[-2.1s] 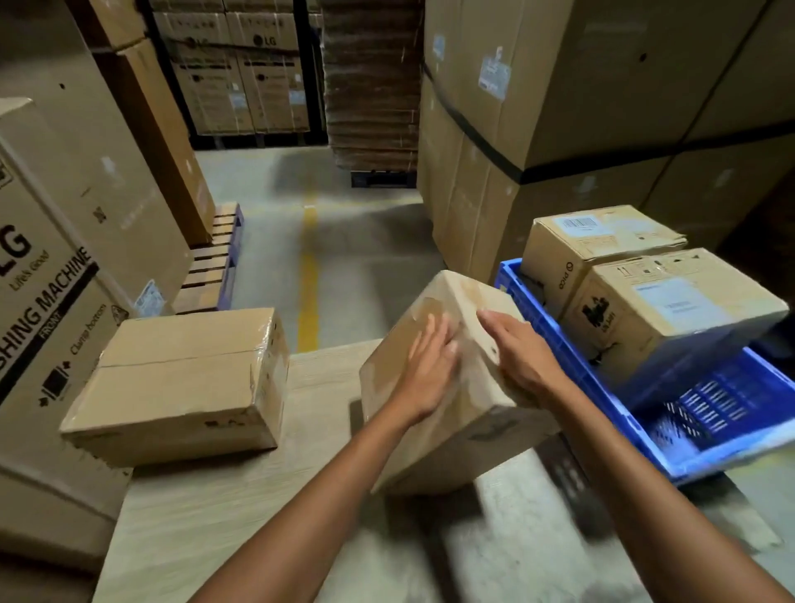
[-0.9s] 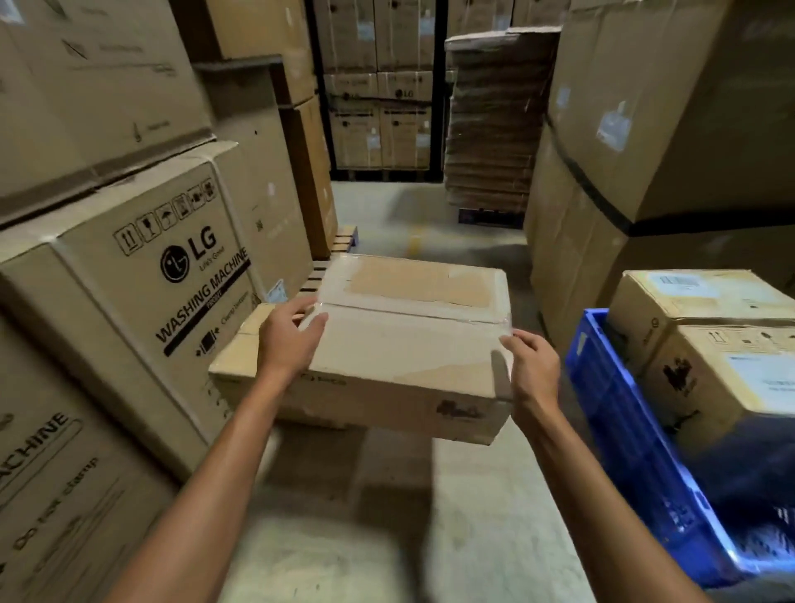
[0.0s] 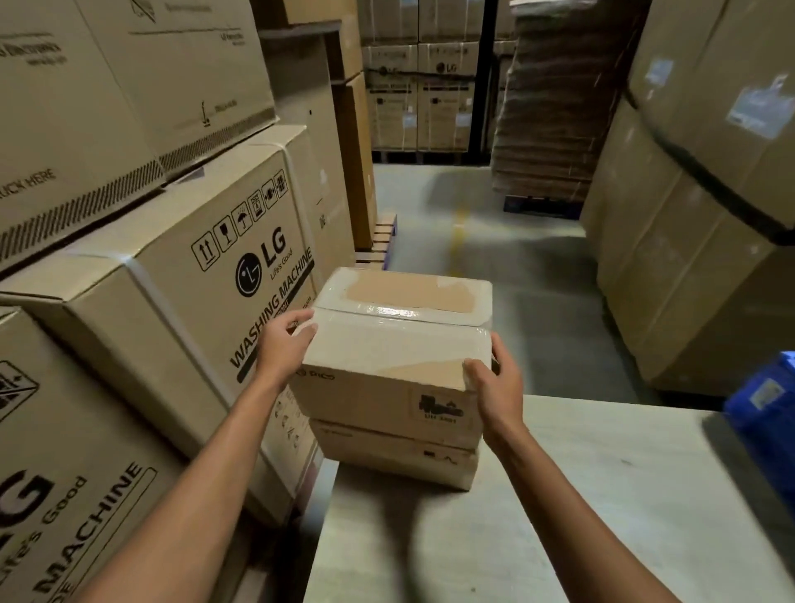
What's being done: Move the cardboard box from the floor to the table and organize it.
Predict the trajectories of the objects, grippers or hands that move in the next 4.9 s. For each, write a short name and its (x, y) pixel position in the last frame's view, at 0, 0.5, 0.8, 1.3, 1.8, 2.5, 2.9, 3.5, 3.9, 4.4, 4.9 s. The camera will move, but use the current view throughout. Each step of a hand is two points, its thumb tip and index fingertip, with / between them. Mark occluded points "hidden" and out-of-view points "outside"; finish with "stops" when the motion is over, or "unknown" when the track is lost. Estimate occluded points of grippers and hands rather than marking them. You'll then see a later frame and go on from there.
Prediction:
cardboard box with wide pale tape: (394, 354) (406, 353) (420, 368) stops
left hand: (312, 324)/(312, 312) (316, 335)/(314, 317) (377, 315)/(361, 286) outside unknown
right hand: (468, 354)/(471, 333) (487, 350)/(492, 333) (486, 344)/(519, 314) outside unknown

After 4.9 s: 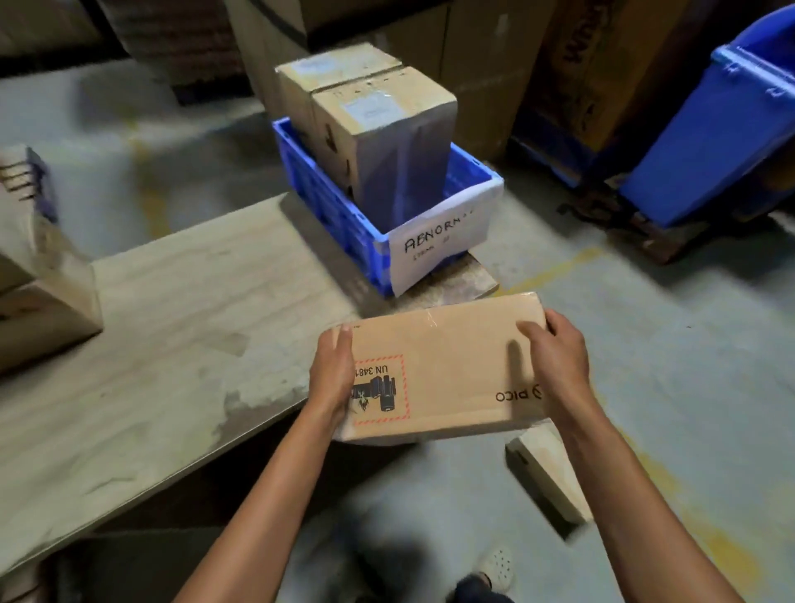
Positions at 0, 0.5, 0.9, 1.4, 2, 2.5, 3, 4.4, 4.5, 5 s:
brown PICO cardboard box with clear tape: (441, 368) (308, 329) (221, 297) (218, 282) (184, 282) (168, 270) stops
left hand: (345, 323)/(358, 338) (154, 316)/(175, 316) (98, 302)/(81, 294) (129, 334)/(111, 328) (129, 341)/(112, 323) (165, 324)/(163, 331) (160, 296)/(157, 281) (185, 277)/(188, 269) (184, 282)/(193, 278) (220, 284)/(233, 278)
right hand: (522, 322)/(522, 320) (376, 269)/(377, 257) (281, 263)/(305, 213) (281, 268)/(299, 252) (257, 278)/(265, 256) (192, 311)/(203, 308) (160, 297)/(175, 286) (199, 297)/(208, 281) (200, 293)/(212, 291) (233, 288)/(243, 285)

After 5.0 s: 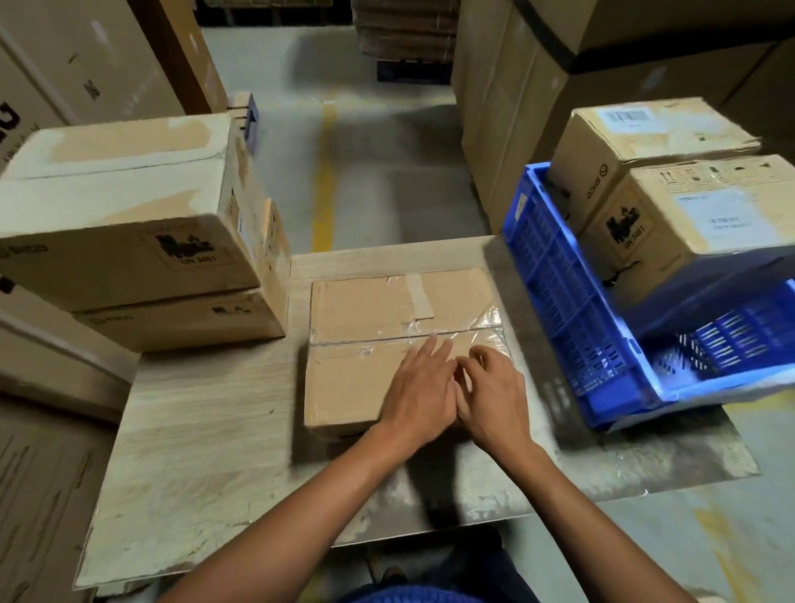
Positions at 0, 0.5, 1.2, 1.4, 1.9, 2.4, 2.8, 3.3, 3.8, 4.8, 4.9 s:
brown PICO cardboard box with clear tape: (405, 351) (405, 351) (405, 351) (410, 353) (412, 325) (397, 319) (400, 313) stops
left hand: (450, 378)/(454, 362) (462, 359)/(464, 332) (420, 309)/(411, 281) (353, 294)/(327, 275) (320, 240)/(323, 244) (326, 326)/(315, 321) (344, 331)/(345, 325) (349, 297)/(346, 267) (390, 287)/(381, 260) (439, 334)/(436, 316) (449, 336)/(444, 311)
right hand: (457, 381)/(462, 375) (465, 361)/(469, 331) (440, 325)/(458, 292) (439, 328)/(455, 291) (484, 239)/(498, 245) (476, 307)/(495, 313) (371, 333)/(370, 324) (358, 309)/(364, 281) (392, 297)/(405, 258) (449, 335)/(454, 312) (456, 336)/(456, 310)

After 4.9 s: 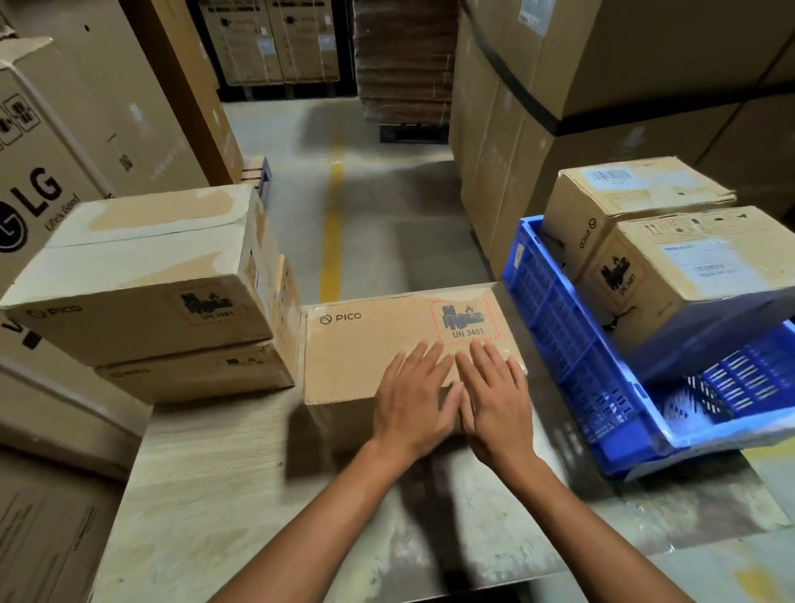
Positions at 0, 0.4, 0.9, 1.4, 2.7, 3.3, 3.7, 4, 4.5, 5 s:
brown PICO cardboard box with clear tape: (410, 362) (410, 362) (414, 359) (416, 382) stops
left hand: (455, 384)/(450, 359) (451, 333)/(446, 321) (387, 319)/(372, 308) (341, 321)/(334, 327) (373, 459)/(368, 423) (365, 400)/(359, 368) (365, 360)/(364, 337) (377, 357)/(365, 330) (410, 372)/(403, 345) (416, 422)/(412, 404)
right hand: (462, 384)/(462, 358) (453, 337)/(457, 325) (439, 324)/(467, 301) (465, 338)/(499, 310) (380, 446)/(380, 421) (378, 405)/(383, 400) (372, 373)/(373, 349) (375, 369)/(376, 345) (409, 382)/(412, 349) (416, 430)/(413, 413)

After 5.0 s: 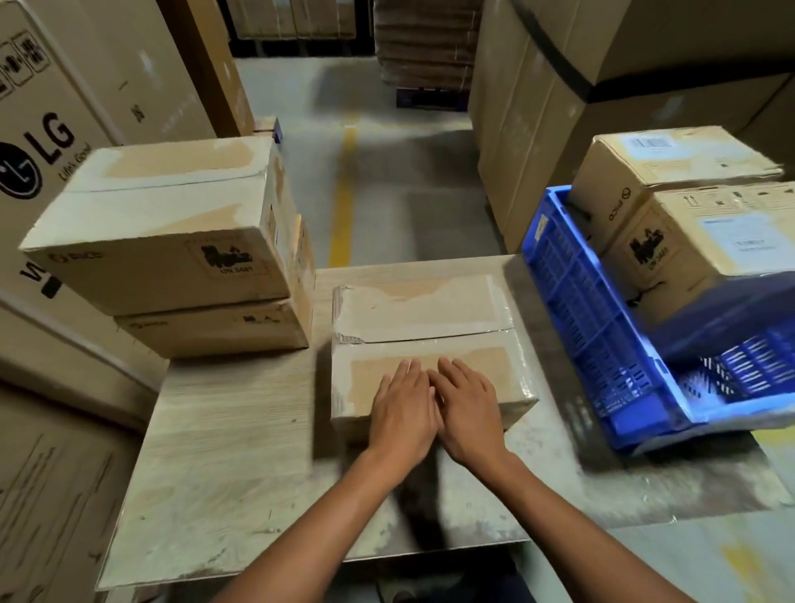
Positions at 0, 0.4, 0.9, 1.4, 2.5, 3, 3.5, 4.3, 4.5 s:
brown PICO cardboard box with clear tape: (429, 352) (429, 352) (429, 352) (429, 352) (432, 333) (426, 338) (422, 333) stops
left hand: (433, 385)/(428, 369) (481, 383)/(479, 353) (479, 355)/(477, 326) (465, 317)/(453, 291) (352, 263)/(341, 270) (341, 336)/(327, 342) (361, 361)/(360, 348) (368, 307)/(366, 291) (387, 303)/(390, 287)
right hand: (433, 393)/(429, 377) (483, 393)/(485, 362) (486, 357)/(484, 330) (468, 321)/(469, 306) (477, 264)/(498, 270) (491, 324)/(509, 332) (387, 361)/(390, 348) (373, 318)/(373, 294) (386, 318)/(395, 292)

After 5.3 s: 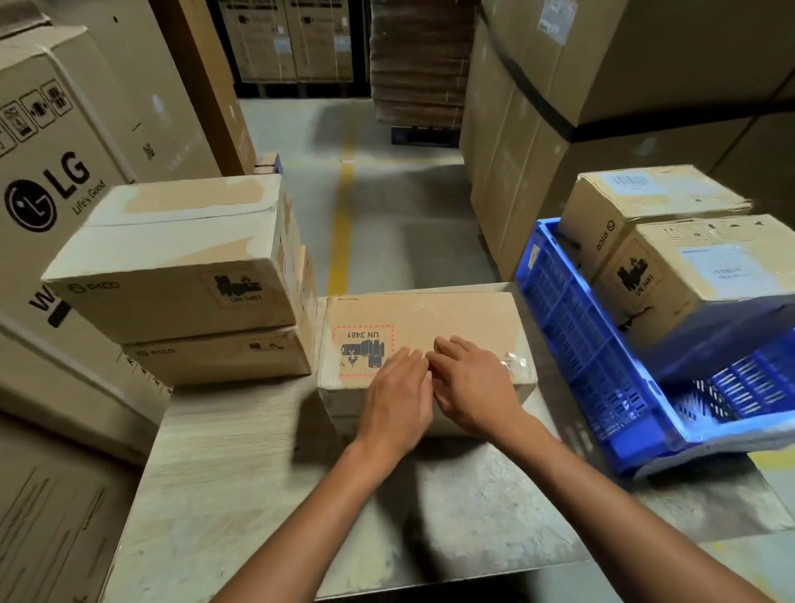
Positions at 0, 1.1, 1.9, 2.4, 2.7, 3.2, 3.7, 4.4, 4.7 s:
left hand: (423, 375)/(425, 368) (472, 340)/(472, 329) (361, 320)/(332, 294) (353, 395)/(344, 398) (376, 407)/(374, 389) (388, 384)/(384, 349) (400, 362)/(400, 334) (437, 386)/(439, 374) (462, 386)/(459, 354)
right hand: (434, 378)/(435, 370) (472, 342)/(477, 340) (474, 332)/(515, 302) (481, 385)/(506, 382) (429, 402)/(443, 384) (390, 389)/(394, 364) (403, 380)/(415, 337) (444, 387)/(444, 379) (469, 389)/(473, 365)

